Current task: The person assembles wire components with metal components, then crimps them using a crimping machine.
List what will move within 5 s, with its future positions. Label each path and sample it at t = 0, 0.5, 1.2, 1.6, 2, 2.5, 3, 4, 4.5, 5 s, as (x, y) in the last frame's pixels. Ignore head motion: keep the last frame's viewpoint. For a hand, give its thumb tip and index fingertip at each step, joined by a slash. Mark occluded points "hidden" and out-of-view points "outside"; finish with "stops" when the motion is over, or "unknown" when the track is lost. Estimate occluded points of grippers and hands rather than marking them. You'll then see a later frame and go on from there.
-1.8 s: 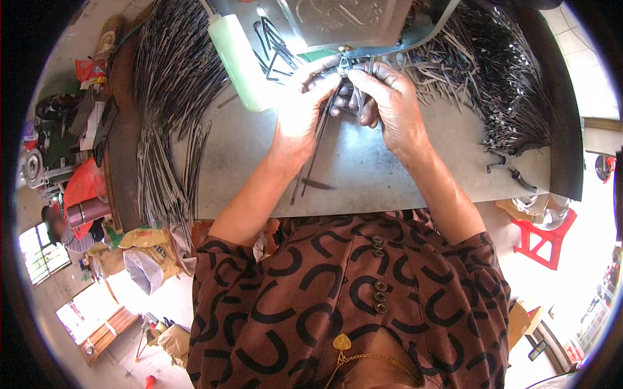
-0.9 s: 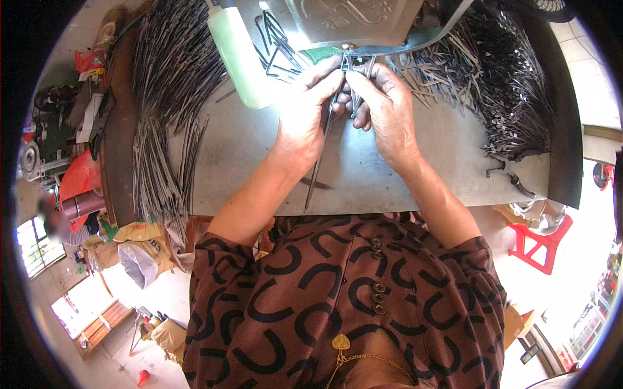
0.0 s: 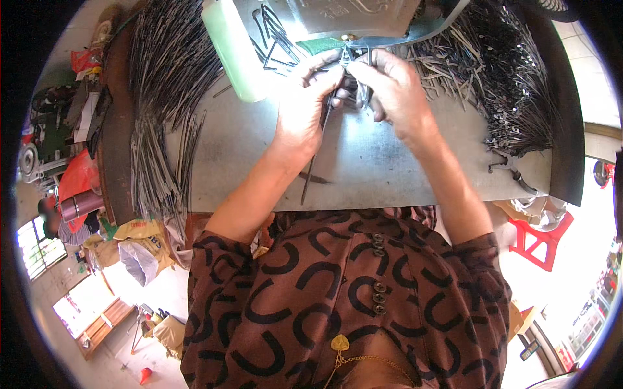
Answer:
long hinged metal rib assembly: (325, 119) (351, 106) (350, 111) (349, 112) (350, 111) (348, 111) (342, 109) (364, 91) (351, 57) (352, 52)
left hand: (339, 71)/(338, 56) (341, 83)/(337, 71) (342, 65)/(341, 55) (338, 61)/(335, 52) (339, 61)/(339, 51) (342, 63)/(339, 55) (329, 66)/(321, 55) (338, 110)/(342, 91) (301, 63)/(295, 51) (300, 61)/(300, 54)
right hand: (358, 64)/(354, 73) (359, 61)/(354, 68) (362, 77)/(360, 86) (357, 79)/(355, 86) (357, 79)/(355, 85) (355, 80)/(355, 85) (353, 77)/(357, 82) (372, 90)/(369, 87) (405, 61)/(395, 53) (411, 63)/(403, 59)

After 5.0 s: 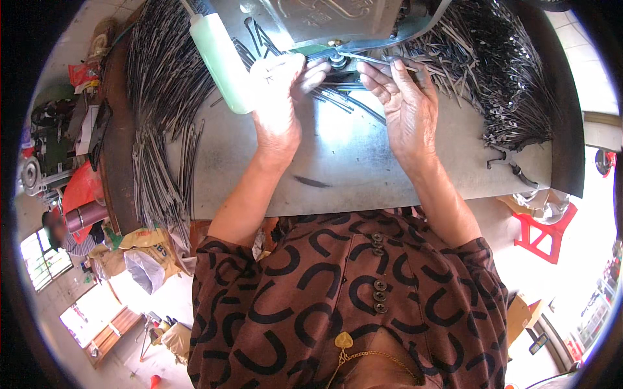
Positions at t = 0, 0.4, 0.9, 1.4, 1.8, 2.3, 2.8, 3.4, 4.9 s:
long hinged metal rib assembly: (343, 55) (342, 56) (349, 54) (340, 58) (341, 55) (342, 52) (340, 52) (341, 54) (277, 111)
left hand: (292, 68)/(291, 60) (295, 62)/(296, 57) (296, 62)/(299, 57) (293, 61)/(298, 58) (298, 62)/(301, 58) (301, 58)/(304, 55) (298, 63)/(298, 57) (301, 59)/(308, 56) (265, 56)/(279, 56)
right hand: (402, 63)/(394, 59) (401, 64)/(396, 60) (403, 65)/(398, 60) (406, 59)/(398, 59) (399, 66)/(396, 62) (402, 62)/(395, 60) (397, 64)/(392, 62) (400, 64)/(390, 62) (478, 100)/(483, 90)

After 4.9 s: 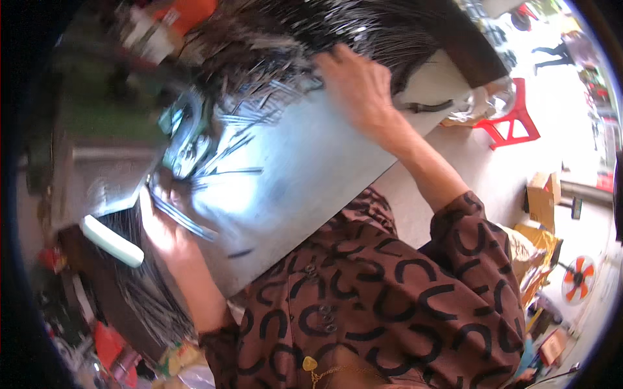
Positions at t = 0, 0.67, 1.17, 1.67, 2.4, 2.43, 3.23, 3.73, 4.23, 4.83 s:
long hinged metal rib assembly: (181, 218) (214, 208) (207, 207) (208, 209) (209, 218) (210, 216) (224, 200) (221, 199) (193, 219) hidden
thin wire with end fitting: hidden hidden (242, 192) (246, 197) (260, 192) (260, 193) (254, 194) (244, 197) hidden hidden
left hand: (146, 186)/(155, 178) (189, 172)/(188, 165) (181, 164)/(179, 153) (184, 164)/(182, 154) (188, 170)/(187, 165) (190, 170)/(188, 165) (191, 162)/(185, 158) (186, 162)/(184, 157) (163, 188)/(162, 178) (208, 205)/(205, 194)
right hand: (325, 80)/(323, 67) (224, 189)/(224, 177) (197, 154)/(203, 159) (192, 156)/(198, 161) (200, 160)/(207, 162) (202, 162)/(209, 164) (198, 158)/(199, 162) (195, 157)/(199, 164) (195, 186)/(190, 180) (268, 125)/(267, 121)

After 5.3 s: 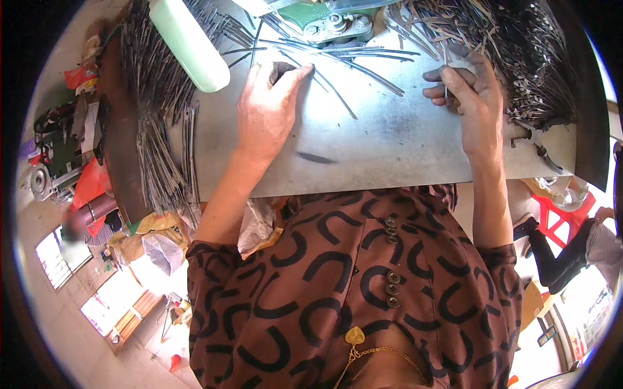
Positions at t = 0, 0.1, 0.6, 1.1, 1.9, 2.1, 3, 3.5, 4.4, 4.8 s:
short flat metal strip: (446, 70) (446, 70) (369, 77) (345, 30) (349, 36) (349, 36) (346, 36) (347, 35) (341, 31) (357, 75)
short dark metal strip: (311, 75) (297, 80) (282, 72) (328, 23) (327, 22) (328, 20) (327, 22) (328, 21) (318, 20) (359, 63)
left hand: (296, 85)/(308, 68) (292, 91)/(300, 76) (291, 73)/(281, 67) (324, 31)/(324, 18) (324, 32)/(330, 21) (325, 32)/(329, 21) (323, 31)/(329, 25) (325, 32)/(330, 24) (322, 36)/(319, 19) (346, 44)/(345, 39)
right hand: (452, 67)/(445, 63) (450, 71)/(445, 66) (381, 93)/(380, 79) (357, 48)/(353, 38) (360, 52)/(356, 38) (357, 53)/(356, 40) (357, 55)/(356, 41) (359, 56)/(357, 40) (354, 52)/(350, 44) (365, 58)/(361, 41)

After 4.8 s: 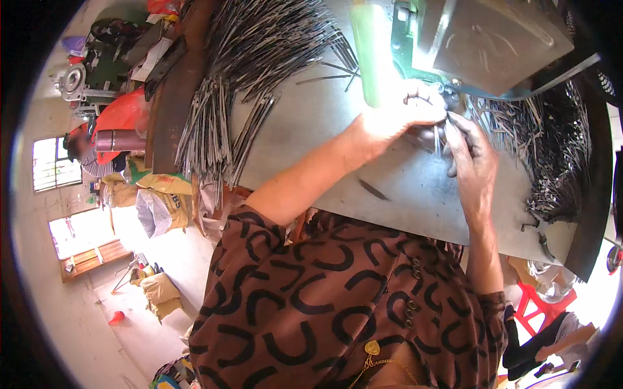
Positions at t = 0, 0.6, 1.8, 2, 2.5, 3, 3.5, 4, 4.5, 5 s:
short flat metal strip: (437, 139) (440, 192) (443, 127) (440, 126) (440, 126) (438, 123) (442, 126) (437, 123) (446, 125) (446, 126)
short dark metal strip: (443, 131) hidden (460, 111) (457, 109) stops
long hinged metal rib assembly: hidden hidden (395, 143) (396, 143) (396, 144) (400, 143) (401, 147) (401, 145) (408, 145) (434, 150)
left hand: (442, 114)/(441, 109) (269, 42)/(271, 32) (428, 101)/(428, 84) (429, 102)/(430, 84) (431, 103)/(430, 84) (431, 103)/(430, 88) (433, 103)/(433, 88) (428, 100)/(431, 88) (422, 107)/(424, 90) (422, 97)/(417, 91)
right hand: (450, 130)/(449, 114) (444, 196)/(442, 157) (451, 108)/(446, 111) (449, 105)/(443, 106) (447, 107)/(441, 107) (443, 104)/(439, 105) (449, 106)/(443, 108) (443, 102)/(436, 105) (447, 106)/(440, 109) (440, 122)/(436, 128)

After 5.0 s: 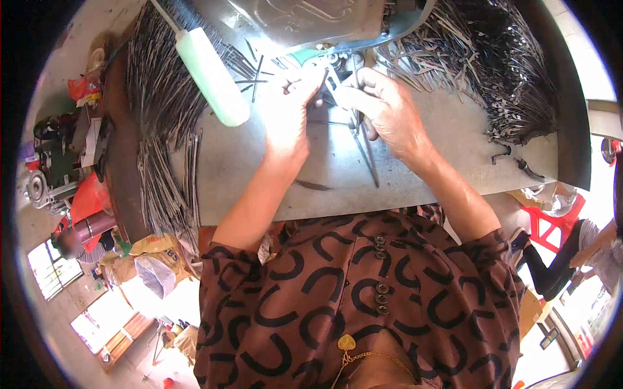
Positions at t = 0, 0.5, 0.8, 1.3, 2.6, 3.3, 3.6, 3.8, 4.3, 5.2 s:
long hinged metal rib assembly: (352, 122) (349, 120) (343, 119) (333, 117) (340, 55) (331, 55) (331, 55) (276, 102) (289, 124) (314, 128)
left hand: (318, 75)/(313, 71) (326, 71)/(324, 58) (326, 71)/(321, 57) (318, 83)/(305, 66) (292, 72)/(284, 61) (291, 67)/(281, 61) (267, 65)/(274, 61) (245, 68)/(255, 68) (264, 71)/(274, 69) (325, 72)/(323, 63)
right hand: (344, 92)/(346, 99) (348, 86)/(350, 89) (344, 82)/(349, 86) (338, 79)/(341, 87) (388, 57)/(376, 54) (385, 46)/(376, 47) (408, 58)/(402, 53) (513, 88)/(519, 83) (519, 110)/(522, 104) (343, 72)/(344, 79)

